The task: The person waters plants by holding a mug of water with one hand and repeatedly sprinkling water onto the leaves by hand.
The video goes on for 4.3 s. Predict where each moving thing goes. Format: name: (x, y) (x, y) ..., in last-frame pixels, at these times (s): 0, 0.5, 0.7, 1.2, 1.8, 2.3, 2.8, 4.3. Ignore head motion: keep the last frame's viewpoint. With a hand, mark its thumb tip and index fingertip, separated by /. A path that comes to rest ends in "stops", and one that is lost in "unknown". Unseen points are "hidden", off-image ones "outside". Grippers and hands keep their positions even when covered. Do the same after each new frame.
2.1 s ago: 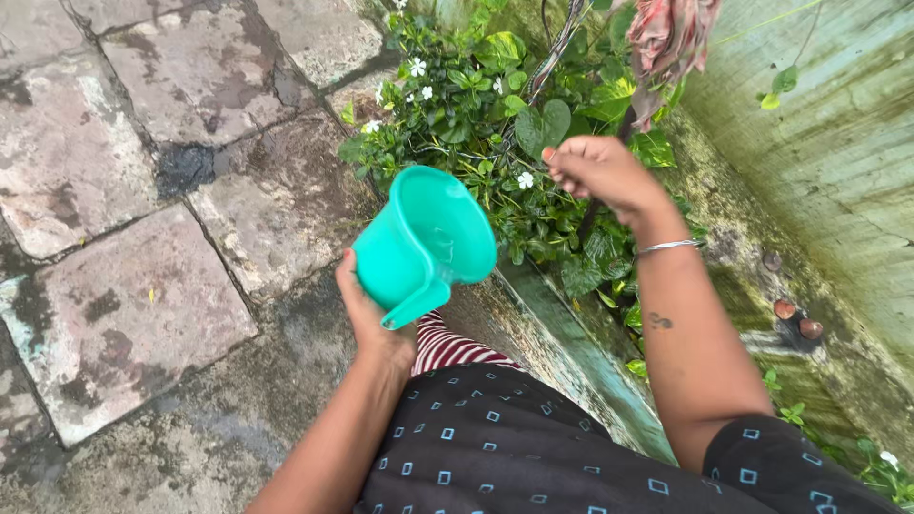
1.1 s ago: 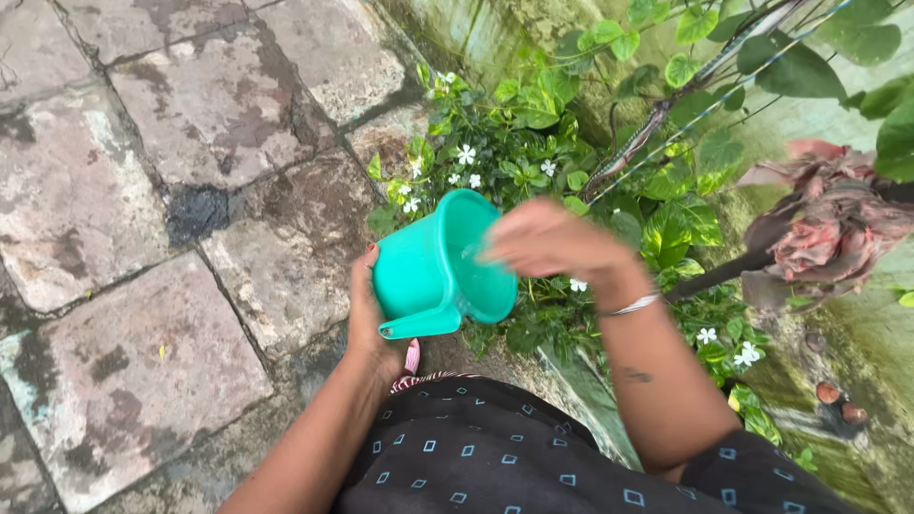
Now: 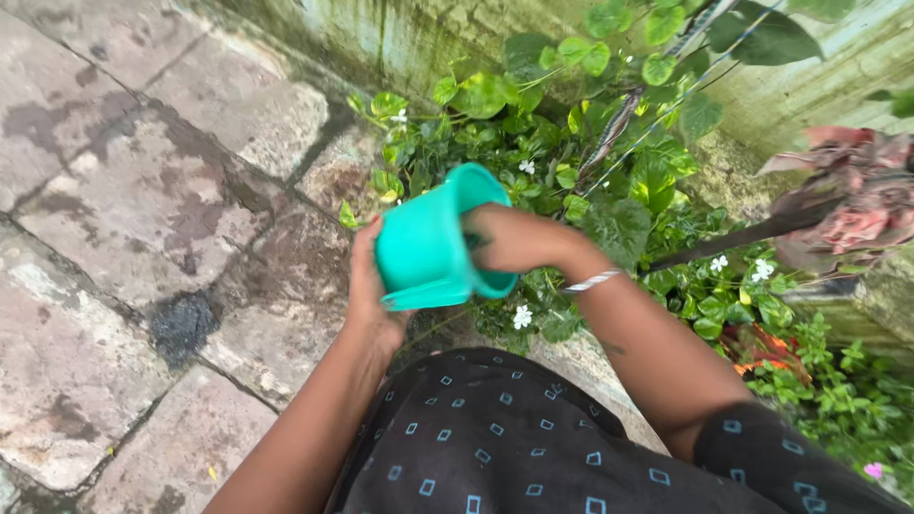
teal plastic mug: (436, 243) (360, 204) (336, 193) (330, 187) (352, 192) (331, 198) (402, 253) (283, 87)
left hand: (374, 220)/(401, 222) (273, 190)/(324, 195) (247, 180)/(300, 185) (241, 164)/(296, 177) (272, 161)/(332, 178) (243, 191)/(307, 198) (336, 229)/(384, 245) (224, 32)/(277, 77)
right hand: (477, 262)/(457, 246) (539, 118)/(569, 148) (499, 112)/(525, 129) (466, 144)/(468, 151) (387, 172)/(402, 188) (466, 170)/(462, 175) (427, 279)/(413, 260) (302, 156)/(294, 125)

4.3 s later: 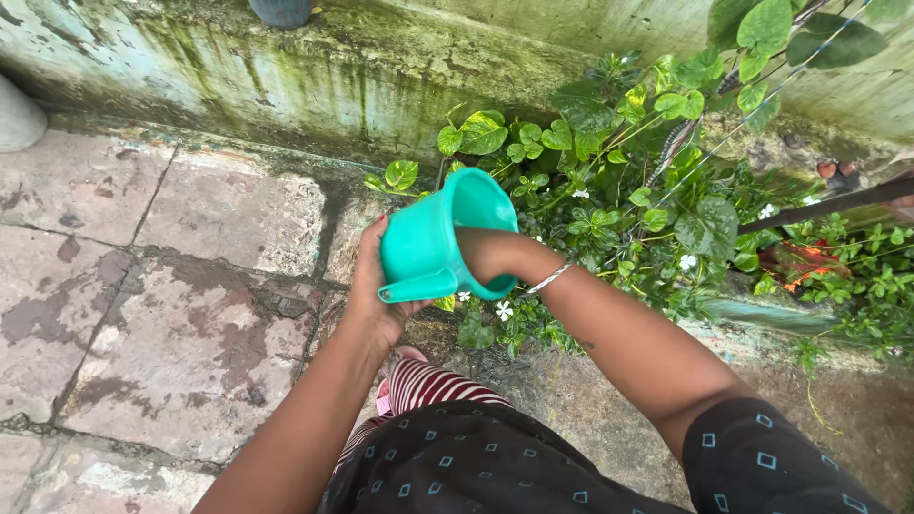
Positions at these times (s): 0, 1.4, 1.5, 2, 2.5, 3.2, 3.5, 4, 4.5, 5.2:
teal plastic mug: (438, 240) (422, 52) (419, 42) outside outside outside outside outside outside outside
left hand: (379, 216)/(418, 229) (377, 4)/(413, 51) outside/(412, 44) outside outside outside outside outside outside outside
right hand: (447, 286)/(424, 259) (408, 102)/(397, 80) (427, 66)/(418, 67) outside outside outside outside outside outside outside

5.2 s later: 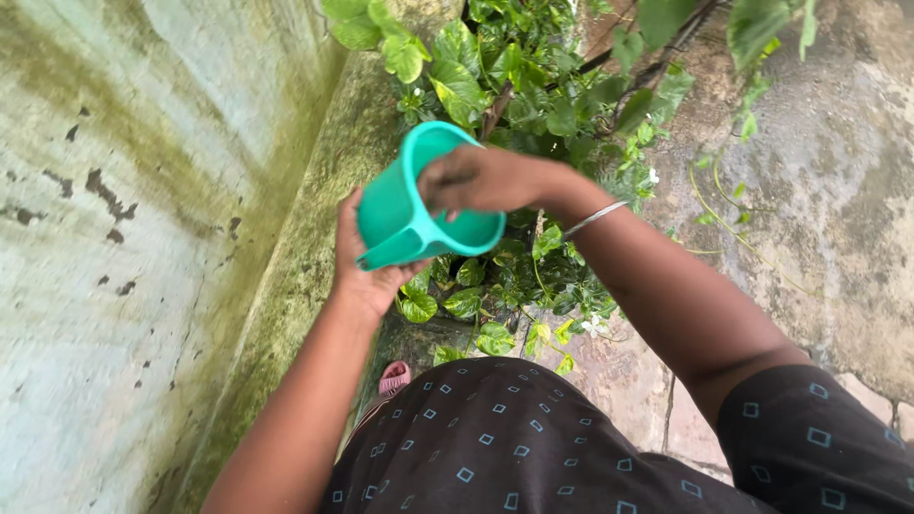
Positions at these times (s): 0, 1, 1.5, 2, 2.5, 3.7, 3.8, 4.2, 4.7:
teal plastic mug: (420, 198) (510, 177) (578, 210) (565, 220) (577, 241) (514, 266) (514, 266) (516, 255) (451, 207)
left hand: (355, 191)/(410, 198) (443, 161)/(486, 175) (532, 178)/(563, 205) (509, 194)/(544, 213) (524, 217)/(558, 232) (452, 277)/(488, 267) (452, 274)/(489, 267) (460, 255)/(496, 257) (375, 219)/(425, 210)
right hand: (436, 204)/(429, 211) (697, 26)/(698, 63) (560, 262)/(546, 236) (667, 235)/(681, 257) (669, 226)/(653, 224) (669, 161)/(678, 190) (606, 203)/(603, 210) (515, 315)/(484, 283) (569, 72)/(588, 85)

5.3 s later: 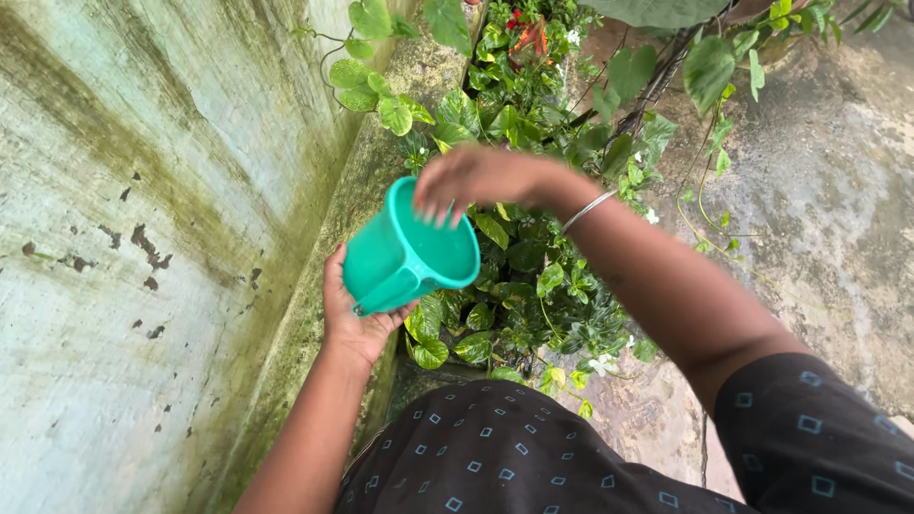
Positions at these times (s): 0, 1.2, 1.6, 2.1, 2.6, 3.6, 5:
teal plastic mug: (407, 247) (368, 246) (425, 255) (421, 249) (422, 255) (343, 265) (391, 258)
left hand: (337, 247)/(383, 248) (295, 246)/(348, 246) (366, 240)/(410, 255) (354, 240)/(401, 248) (355, 242)/(399, 253) (269, 268)/(322, 265) (322, 257)/(369, 261)
right hand: (432, 200)/(424, 209) (420, 117)/(409, 129) (416, 304)/(393, 268) (529, 164)/(547, 185) (492, 193)/(487, 200) (394, 216)/(411, 230) (524, 165)/(539, 174)

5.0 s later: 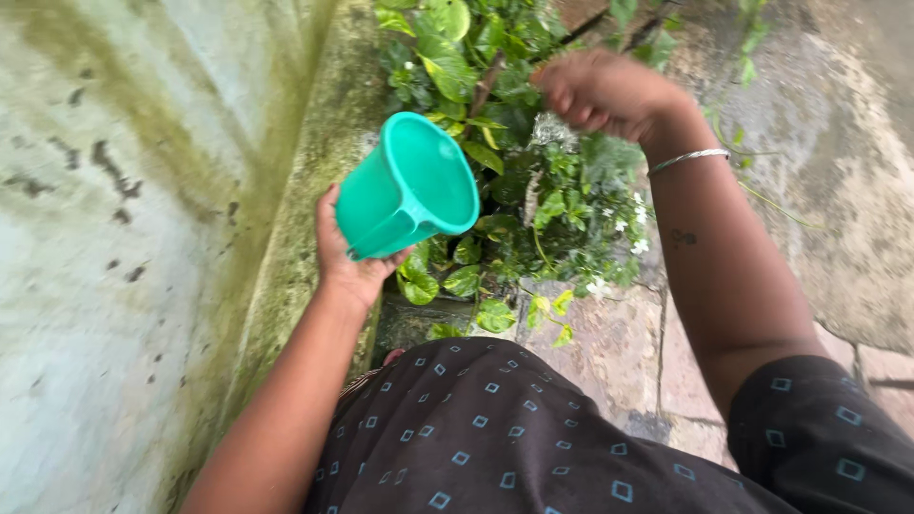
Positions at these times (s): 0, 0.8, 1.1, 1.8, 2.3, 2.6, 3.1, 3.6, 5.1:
teal plastic mug: (406, 186) (513, 183) (578, 192) (594, 191) (608, 221) (610, 228) (575, 225) (532, 240) (423, 196)
left hand: (330, 185)/(379, 190) (450, 164)/(489, 181) (529, 160)/(555, 182) (544, 174)/(568, 185) (568, 204)/(587, 215) (567, 211)/(594, 218) (527, 225)/(549, 222) (482, 248)/(502, 243) (354, 214)/(387, 205)
right hand: (561, 73)/(581, 83) (593, 154)/(576, 153) (542, 248)/(519, 204) (711, 129)/(719, 158) (592, 251)/(572, 235) (599, 252)/(598, 255) (704, 160)/(733, 174) (572, 214)/(568, 226) (485, 96)/(491, 103)

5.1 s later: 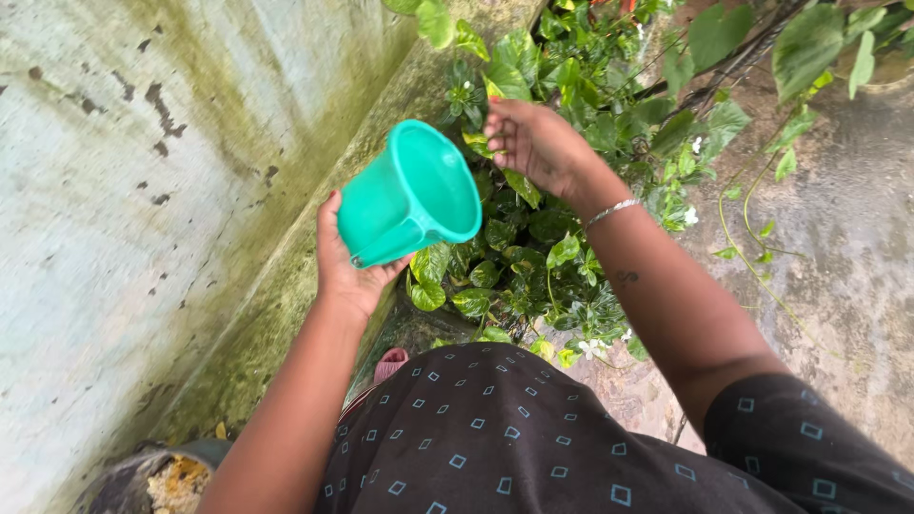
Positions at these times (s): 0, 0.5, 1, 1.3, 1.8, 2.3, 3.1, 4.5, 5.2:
teal plastic mug: (407, 197) (459, 181) (456, 182) (429, 175) (437, 179) (482, 201) (461, 211) (422, 211) (451, 221)
left hand: (330, 194)/(376, 197) (399, 161)/(437, 181) (396, 163)/(434, 188) (356, 164)/(404, 180) (364, 169)/(409, 186) (419, 187)/(456, 206) (393, 220)/(413, 214) (360, 226)/(367, 228) (391, 219)/(399, 217)
right hand: (490, 120)/(493, 127) (479, 192)/(469, 189) (482, 184)/(498, 192) (543, 65)/(553, 83) (562, 82)/(553, 78) (471, 222)/(453, 209) (635, 79)/(630, 84) (534, 57)/(529, 65) (450, 241)/(434, 227)

